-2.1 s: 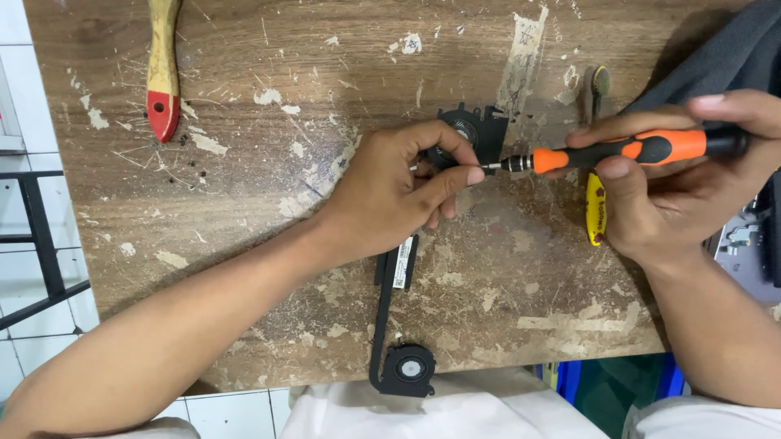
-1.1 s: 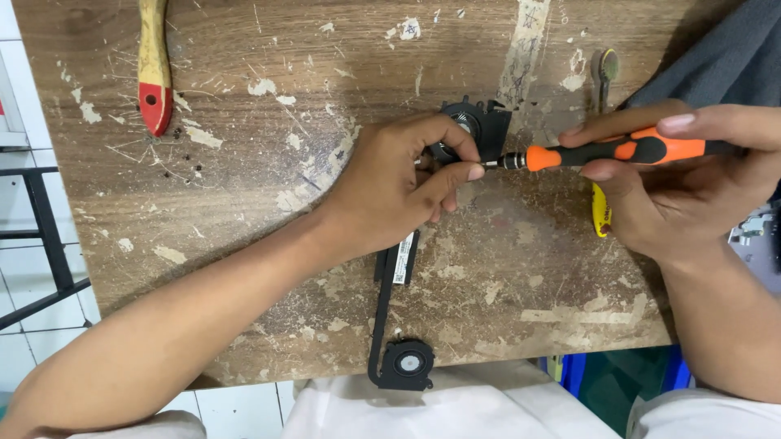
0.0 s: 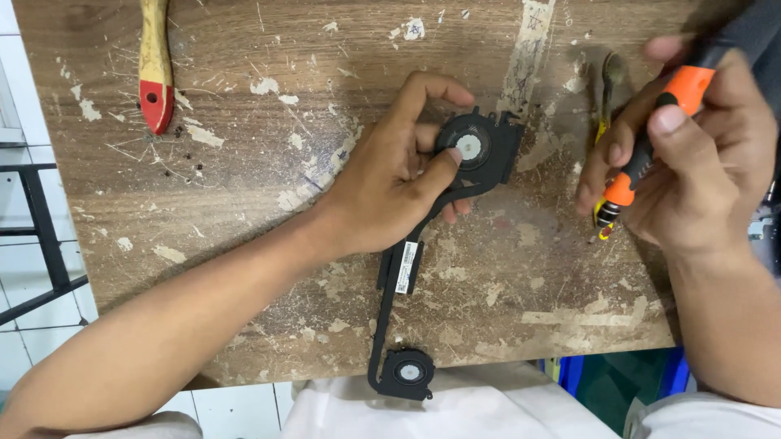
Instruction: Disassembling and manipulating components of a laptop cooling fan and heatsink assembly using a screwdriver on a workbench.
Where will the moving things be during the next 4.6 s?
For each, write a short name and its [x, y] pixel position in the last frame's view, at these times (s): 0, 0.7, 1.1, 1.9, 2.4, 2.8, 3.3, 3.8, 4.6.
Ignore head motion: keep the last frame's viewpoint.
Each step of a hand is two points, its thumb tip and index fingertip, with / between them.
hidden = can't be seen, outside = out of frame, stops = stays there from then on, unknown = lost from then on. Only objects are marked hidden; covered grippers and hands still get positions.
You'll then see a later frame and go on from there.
black laptop heatsink with two fans: [404, 250] [417, 258] [418, 258] [432, 267] [451, 284] [448, 282] [431, 261] [431, 260] [428, 267]
orange and black screwdriver: [653, 137] [578, 161] [580, 161] [574, 160] [588, 157] [593, 156] [582, 156] [585, 157] [572, 163]
left hand: [456, 159]/[469, 107] [478, 174]/[489, 151] [482, 184]/[497, 138] [470, 163]/[498, 161] [471, 203]/[504, 182] [452, 205]/[496, 205] [494, 202]/[495, 210] [485, 197]/[499, 200] [480, 185]/[484, 214]
right hand: [661, 109]/[655, 56] [533, 172]/[555, 179] [535, 170]/[542, 170] [533, 173]/[543, 169] [550, 168]/[587, 185] [554, 169]/[597, 188] [540, 166]/[574, 190] [538, 169]/[555, 169] [531, 176]/[558, 190]

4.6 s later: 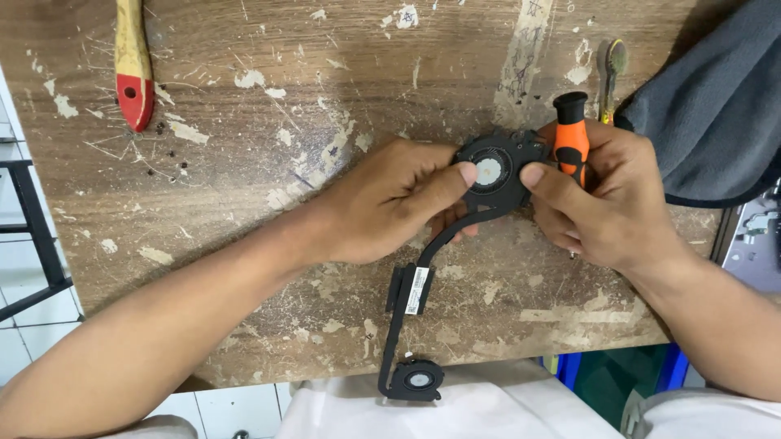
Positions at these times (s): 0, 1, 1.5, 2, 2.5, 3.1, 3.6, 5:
black laptop heatsink with two fans: [421, 266] [424, 277] [419, 276] [418, 277] [417, 278] [411, 283] [410, 285] [400, 305]
orange and black screwdriver: [571, 156] [570, 148] [695, 173] [656, 220] [654, 201] [650, 196] [624, 220] [573, 176]
left hand: [475, 181]/[479, 210] [480, 203]/[491, 179] [474, 200]/[459, 146] [471, 200]/[459, 144] [471, 204]/[462, 147] [476, 220]/[469, 152] [472, 232]/[482, 214] [456, 249]/[464, 236]
right hand: [528, 170]/[556, 185] [547, 149]/[520, 147] [726, 170]/[659, 140] [641, 235]/[625, 204] [661, 210]/[643, 182] [653, 213]/[640, 182] [620, 233]/[731, 226] [543, 195]/[525, 151]

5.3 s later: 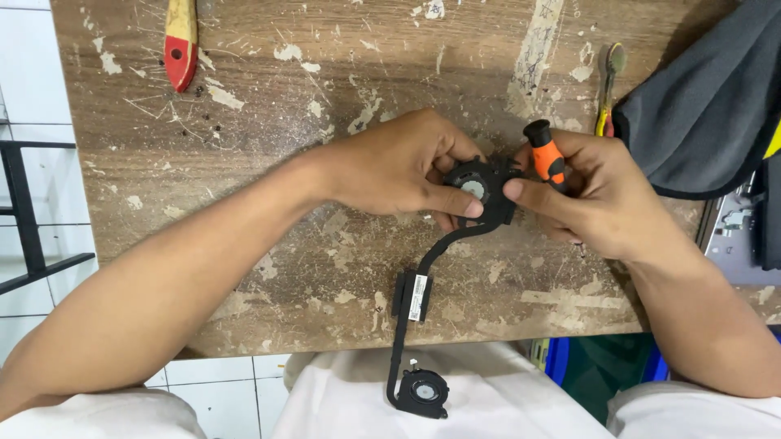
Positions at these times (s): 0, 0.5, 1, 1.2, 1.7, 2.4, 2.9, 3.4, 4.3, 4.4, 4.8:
black laptop heatsink with two fans: [421, 272] [437, 266] [450, 268] [451, 268] [468, 261] [470, 225] [465, 214] [469, 225] [467, 218] stops
orange and black screwdriver: [550, 166] [573, 158] [585, 155] [586, 154] [592, 148] [587, 114] [584, 102] [587, 107] [665, 141] [657, 148] [622, 153]
left hand: [480, 223]/[487, 211] [490, 192]/[500, 195] [488, 208]/[513, 191] [489, 205]/[514, 194] [492, 193]/[519, 179] [494, 137]/[509, 134] [487, 127]/[507, 128] [498, 132]/[505, 141] [493, 129]/[500, 136] [489, 128]/[499, 130] [489, 125]/[493, 144]
right hand: [509, 190]/[521, 185] [526, 175]/[542, 178] [533, 176]/[548, 167] [534, 175]/[549, 168] [544, 163]/[546, 164] [548, 113]/[566, 130] [543, 103]/[569, 119] [549, 108]/[573, 127] [657, 157]/[677, 111] [644, 151]/[685, 122] [605, 155]/[717, 107]

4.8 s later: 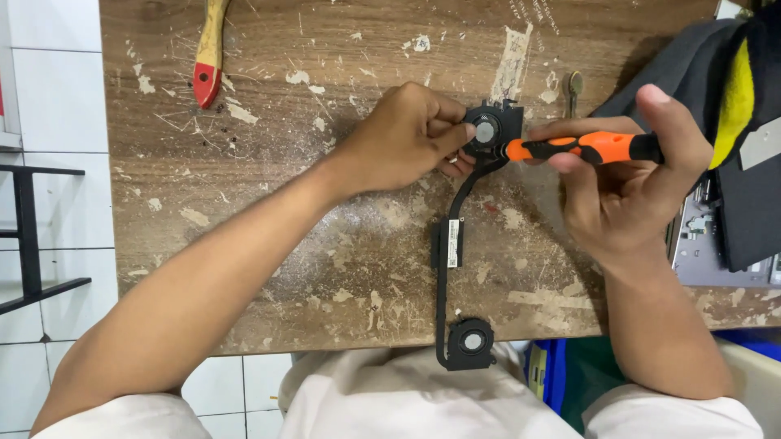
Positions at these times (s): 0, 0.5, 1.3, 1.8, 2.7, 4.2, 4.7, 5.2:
orange and black screwdriver: [576, 148] [557, 152] [534, 161] [524, 157] [523, 158] [516, 152] [508, 155] [509, 147]
right hand: [565, 152]/[639, 103] [544, 156]/[613, 110] [531, 175]/[565, 136] [499, 167]/[575, 135] [508, 167]/[582, 146] [482, 163]/[579, 135] [486, 163]/[551, 147] [491, 159]/[554, 133]

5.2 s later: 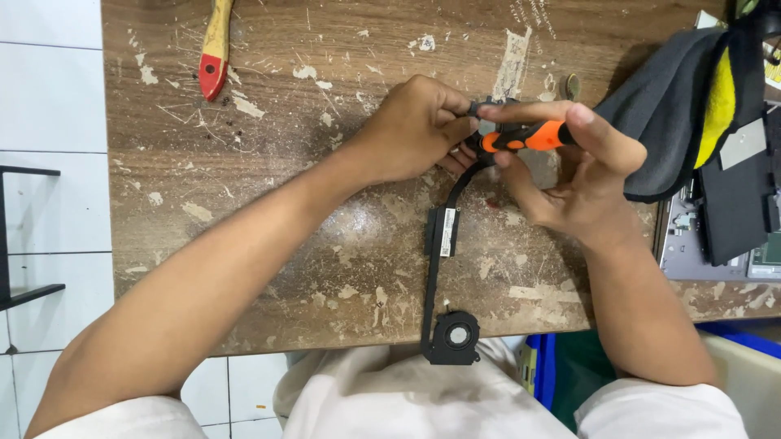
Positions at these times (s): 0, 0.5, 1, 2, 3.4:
orange and black screwdriver: [525, 137] [504, 140] [515, 133] [530, 130] [530, 130]
right hand: [501, 151]/[576, 119] [480, 149]/[539, 116] [485, 146]/[558, 106] [494, 149]/[581, 107] [516, 139]/[567, 97]

